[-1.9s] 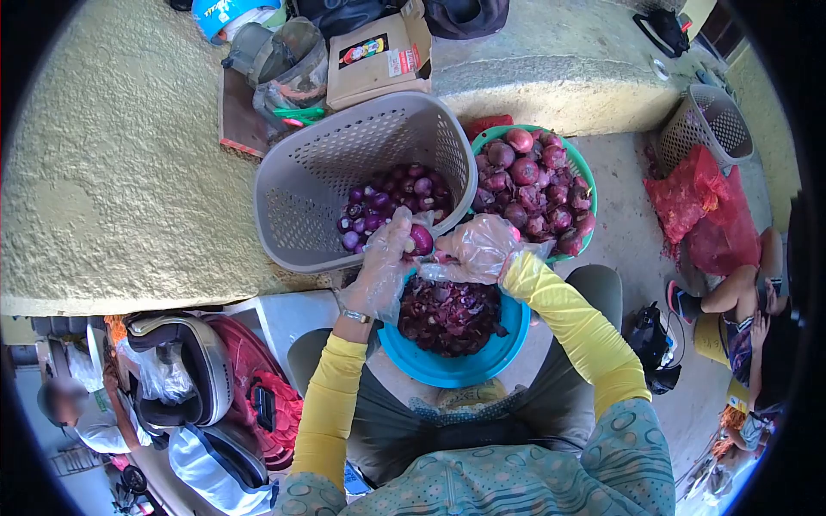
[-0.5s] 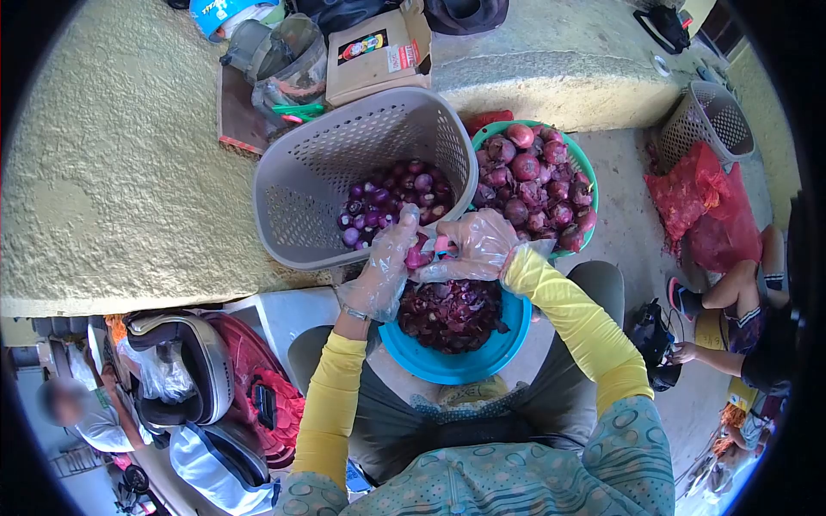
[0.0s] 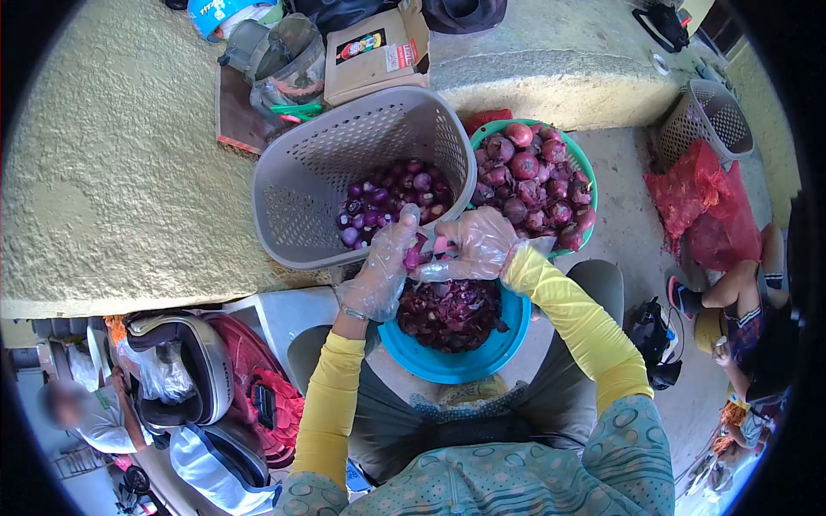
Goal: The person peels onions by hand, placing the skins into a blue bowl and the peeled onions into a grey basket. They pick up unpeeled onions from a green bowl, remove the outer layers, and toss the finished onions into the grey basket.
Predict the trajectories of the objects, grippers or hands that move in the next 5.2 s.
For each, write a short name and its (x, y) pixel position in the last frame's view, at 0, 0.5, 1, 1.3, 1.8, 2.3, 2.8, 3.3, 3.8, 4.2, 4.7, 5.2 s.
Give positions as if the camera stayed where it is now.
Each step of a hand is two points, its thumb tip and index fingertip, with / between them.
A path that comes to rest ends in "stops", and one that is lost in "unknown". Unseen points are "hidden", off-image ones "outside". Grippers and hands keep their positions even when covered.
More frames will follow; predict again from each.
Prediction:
left hand: (409, 212)/(422, 239) (412, 216)/(423, 236) (407, 211)/(413, 244) (406, 208)/(420, 238) (404, 209)/(425, 233) (403, 210)/(421, 233) (405, 216)/(415, 234) (404, 214)/(414, 230) (407, 215)/(414, 234) (398, 208)/(410, 237) (400, 211)/(422, 226) (402, 210)/(424, 222)
right hand: (426, 278)/(448, 253) (425, 275)/(451, 256) (432, 290)/(453, 269) (429, 277)/(449, 245) (427, 275)/(443, 250) (430, 287)/(445, 260) (426, 277)/(450, 244) (427, 272)/(451, 245) (427, 273)/(445, 252) (432, 301)/(450, 279) (432, 279)/(446, 244) (426, 268)/(444, 247)

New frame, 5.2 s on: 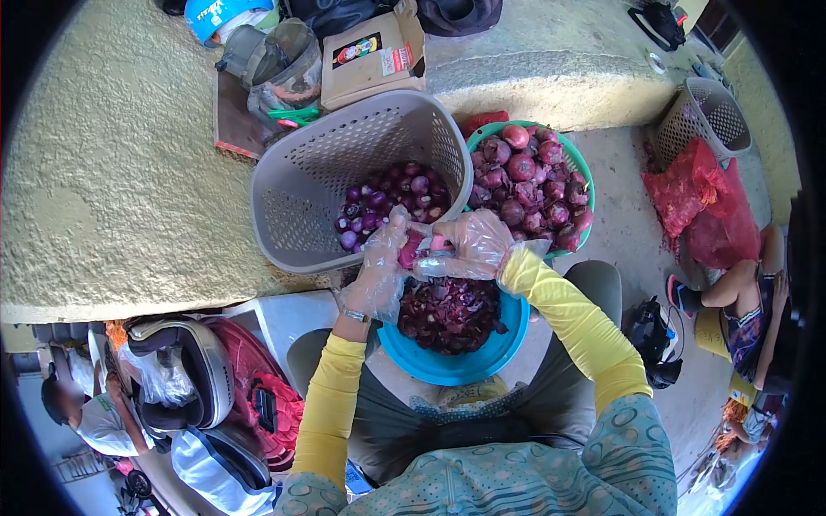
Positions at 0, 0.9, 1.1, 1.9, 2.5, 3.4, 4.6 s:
shiny purple onion: (409, 249) (401, 245) (394, 240) (391, 236) (403, 237) hidden hidden
pink-handled utility knife: (465, 240) (466, 240) (467, 249) (466, 220) (457, 240) (487, 265) (563, 166)
left hand: (399, 213)/(421, 225) (380, 207)/(411, 226) (372, 207)/(406, 225) (373, 210)/(405, 212) (386, 213)/(416, 213) (339, 210)/(376, 205) (345, 208)/(377, 204)
right hand: (423, 271)/(441, 250) (427, 280)/(443, 251) (434, 295)/(449, 262) (428, 219)/(442, 214) (415, 243)/(429, 236) (481, 284)/(476, 274) (537, 153)/(545, 137)

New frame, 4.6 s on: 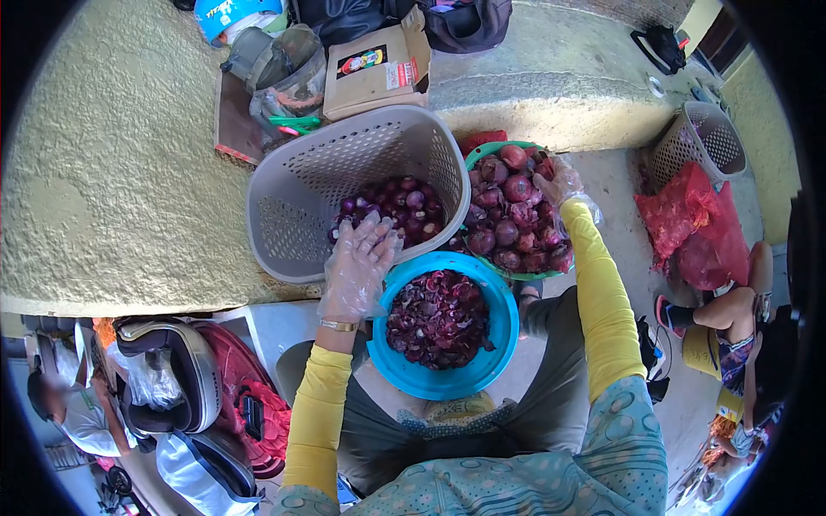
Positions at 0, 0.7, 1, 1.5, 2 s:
pink-handled utility knife: (559, 188) (480, 280) (475, 279) (468, 316) (462, 293)
unpeeled reddish onion: (547, 170) (430, 273) (427, 276) (401, 254) (415, 248)
left hand: (343, 221)/(374, 219) (451, 290)/(435, 227) (443, 298)/(435, 244) (415, 263)/(397, 221) (413, 248)/(405, 216)
right hand: (534, 174)/(542, 159) (447, 257)/(437, 262) (435, 259)/(435, 277) (469, 305)/(453, 297) (460, 307)/(472, 268)

